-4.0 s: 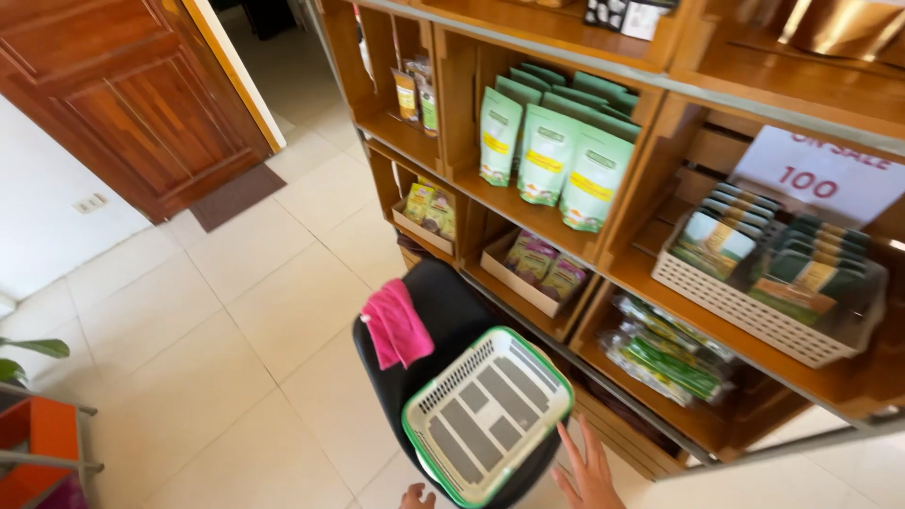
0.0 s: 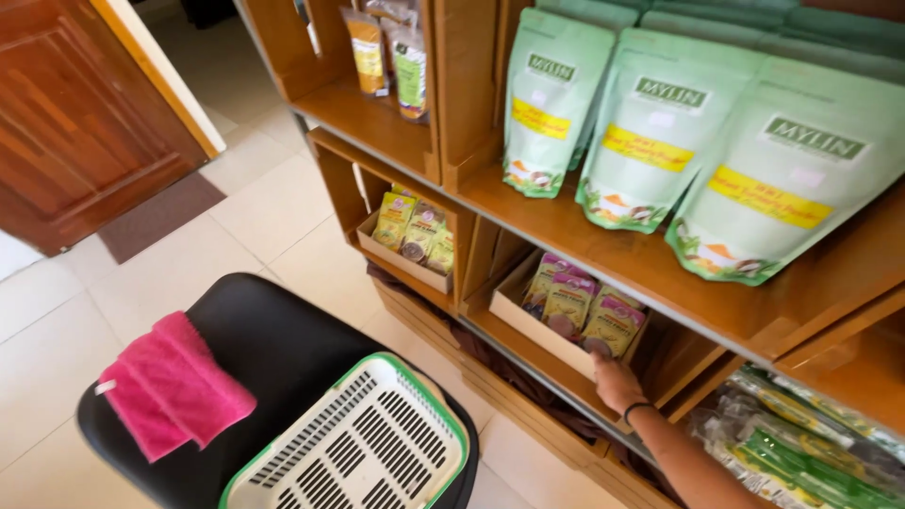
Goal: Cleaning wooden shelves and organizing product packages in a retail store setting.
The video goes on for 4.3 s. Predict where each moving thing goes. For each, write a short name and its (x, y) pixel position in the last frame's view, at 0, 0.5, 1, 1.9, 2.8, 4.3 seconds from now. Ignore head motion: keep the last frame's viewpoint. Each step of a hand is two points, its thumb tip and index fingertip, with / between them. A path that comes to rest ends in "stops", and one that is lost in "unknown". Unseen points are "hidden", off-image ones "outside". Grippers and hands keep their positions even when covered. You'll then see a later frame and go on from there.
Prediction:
cardboard tray of Mixed Fruits packets: (568, 318) (575, 327) (586, 332) (591, 377) (584, 366) outside
stack of pink and yellow Mixed Fruits packets: hidden hidden hidden (562, 329) (551, 321) (520, 496)
stack of pink and yellow Mixed Fruits packets: hidden hidden hidden (583, 365) (572, 358) outside
stack of pink and yellow Mixed Fruits packets: hidden hidden hidden (653, 394) (622, 388) outside
right hand: (603, 373)/(594, 356) (597, 384)/(603, 368) (604, 396)/(593, 384) (594, 443)/(601, 440) (622, 314)/(619, 307) (623, 462)/(617, 456)

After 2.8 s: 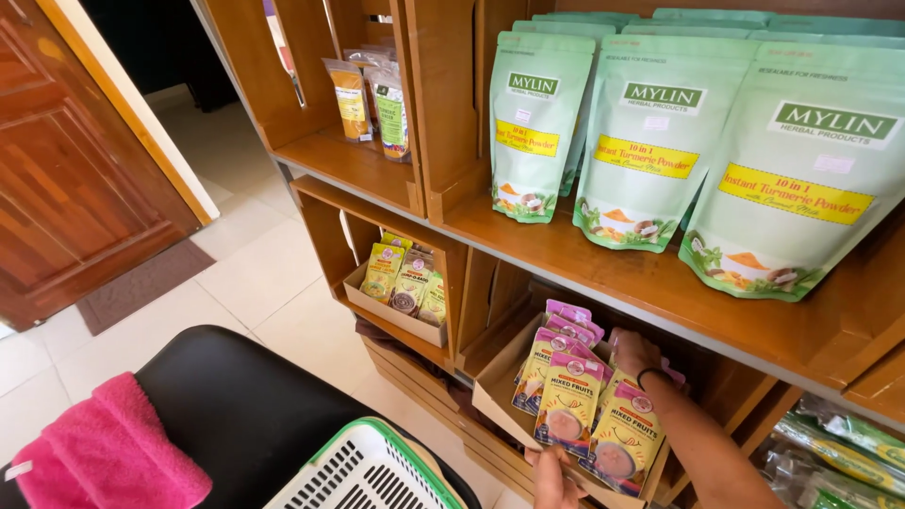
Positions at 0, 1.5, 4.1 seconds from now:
cardboard tray of Mixed Fruits packets: (583, 407) outside outside
pink cleaning cloth: (106, 450) (106, 450) (100, 413)
stack of pink and yellow Mixed Fruits packets: (544, 361) outside outside
stack of pink and yellow Mixed Fruits packets: (570, 400) outside (340, 501)
stack of pink and yellow Mixed Fruits packets: (625, 428) outside (390, 481)
left hand: (561, 451)/(541, 438) outside outside
right hand: (616, 350)/(612, 343) (630, 500)/(623, 492) (153, 401)/(152, 408)

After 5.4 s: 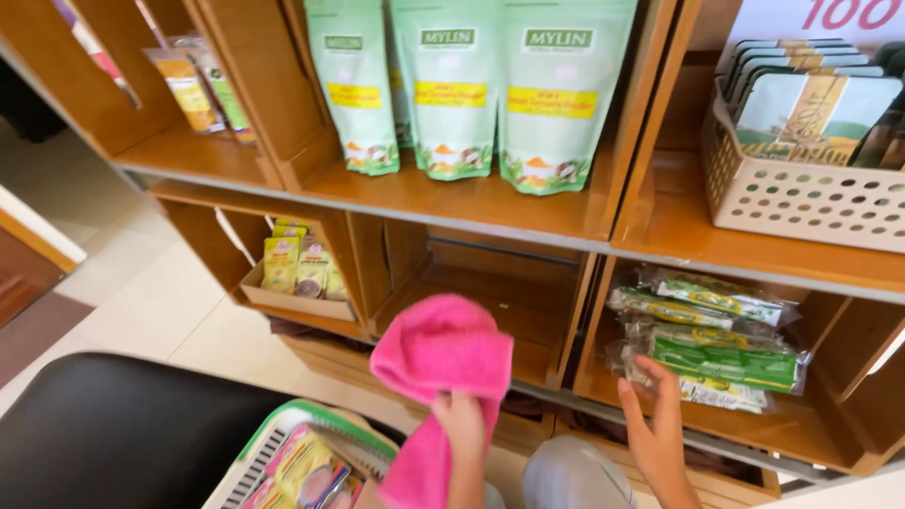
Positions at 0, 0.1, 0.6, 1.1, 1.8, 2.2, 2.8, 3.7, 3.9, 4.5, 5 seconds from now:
pink cleaning cloth: (441, 368) (481, 320) (535, 330) (542, 334) (505, 338) (478, 316) (547, 321) (561, 283) (549, 292) (493, 306) (430, 262)
left hand: (460, 371)/(463, 360) (480, 321)/(480, 312) (527, 332)/(532, 320) (535, 302)/(530, 281) (508, 319)/(519, 307) (462, 287)/(450, 271) (543, 307)/(545, 297) (574, 261)/(576, 254) (580, 276)/(580, 267) (488, 294)/(497, 290) (454, 319)/(441, 304)
right hand: (623, 384)/(636, 358) (616, 359)/(647, 330) (580, 306)/(617, 277) (581, 306)/(610, 277) (519, 382)/(523, 334) (528, 368)/(528, 348) (532, 368)/(531, 345) (537, 355)/(521, 348) (534, 359)/(526, 348) (488, 325)/(514, 288) (453, 234)/(443, 236)

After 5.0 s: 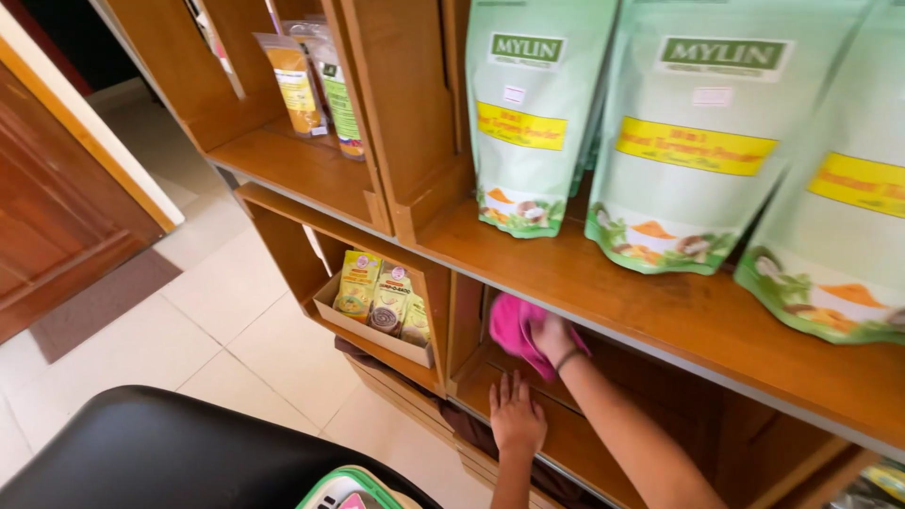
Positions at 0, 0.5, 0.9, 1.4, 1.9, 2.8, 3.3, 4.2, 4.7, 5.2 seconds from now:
pink cleaning cloth: (523, 331) (522, 326) (510, 328) hidden hidden (687, 410) (619, 457) outside outside (15, 502)
left hand: (537, 405)/(522, 378) (550, 398)/(529, 369) (552, 403)/(530, 374) (546, 396)/(541, 385) (543, 399)/(543, 393) (543, 407)/(542, 396) (558, 475)/(547, 443) outside outside outside
right hand: (552, 291)/(539, 289) (524, 301)/(510, 316) (550, 307)/(542, 302) (695, 314)/(673, 294) (656, 331)/(652, 317) (637, 390)/(648, 357) (595, 491)/(565, 463) outside outside outside

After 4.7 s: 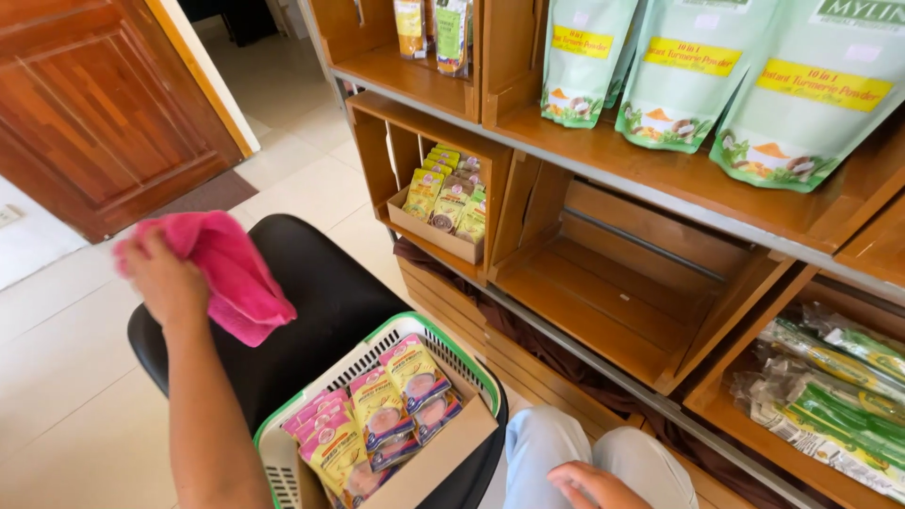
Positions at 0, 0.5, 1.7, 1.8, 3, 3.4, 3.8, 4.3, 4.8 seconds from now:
cardboard tray of Mixed Fruits packets: (385, 428) (385, 428) (385, 428) (376, 425) (519, 393) (562, 388) (562, 387) stops
stack of pink and yellow Mixed Fruits packets: (332, 445) (332, 445) (332, 445) (324, 435) (460, 379) (508, 377) (512, 383) (511, 378) (507, 373)
stack of pink and yellow Mixed Fruits packets: (382, 414) (382, 414) (382, 414) (368, 401) (523, 377) (570, 398) (571, 401) (570, 399) (566, 394)
stack of pink and yellow Mixed Fruits packets: (420, 382) (420, 382) (420, 382) (406, 372) (578, 366) (624, 396) (625, 398) (623, 396) (619, 391)
left hand: (198, 262)/(172, 237) (213, 273)/(165, 262) (295, 440)/(268, 450) (307, 450)/(294, 460) (433, 427)/(419, 382) (475, 407)/(466, 366) (480, 377)/(468, 366) (517, 395)/(470, 344) (483, 313)/(483, 289)
right hand: (565, 486)/(555, 478) (531, 466)/(522, 459) (440, 346)/(446, 353) (427, 366)/(436, 367) (612, 385)/(607, 346) (648, 398)/(646, 358) stops

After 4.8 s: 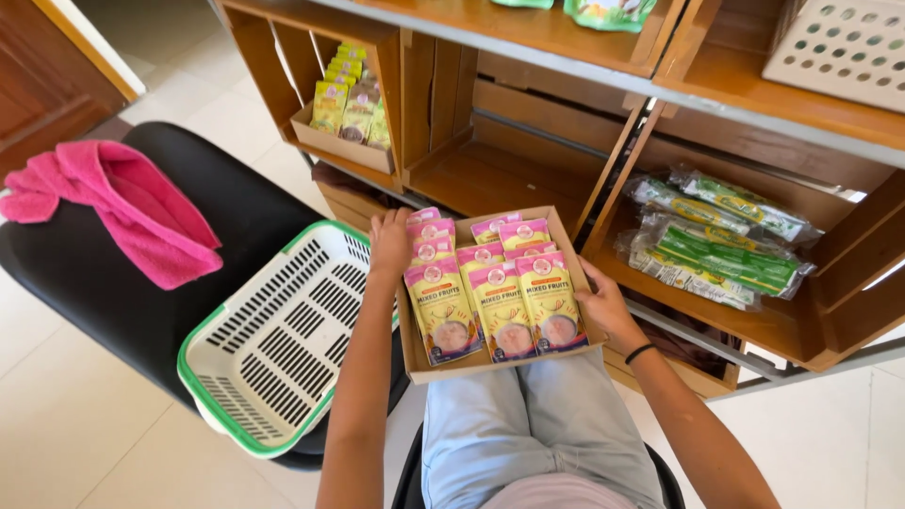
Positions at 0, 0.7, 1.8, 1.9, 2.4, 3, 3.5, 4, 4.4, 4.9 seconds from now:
stack of pink and yellow Mixed Fruits packets: (440, 290) (447, 308) (446, 313) (446, 312) (441, 295) stops
stack of pink and yellow Mixed Fruits packets: (501, 304) (503, 309) (503, 309) (503, 309) (503, 309) (503, 309) (506, 310) (493, 287) (497, 319) (494, 294)
left hand: (413, 238)/(409, 214) (441, 258)/(434, 237) (433, 307)/(432, 256) (436, 305)/(436, 259) (431, 280)/(443, 239) (432, 274)/(445, 233) (499, 314)/(497, 255) (484, 280)/(485, 233) (499, 306)/(485, 271) (497, 276)/(495, 233)

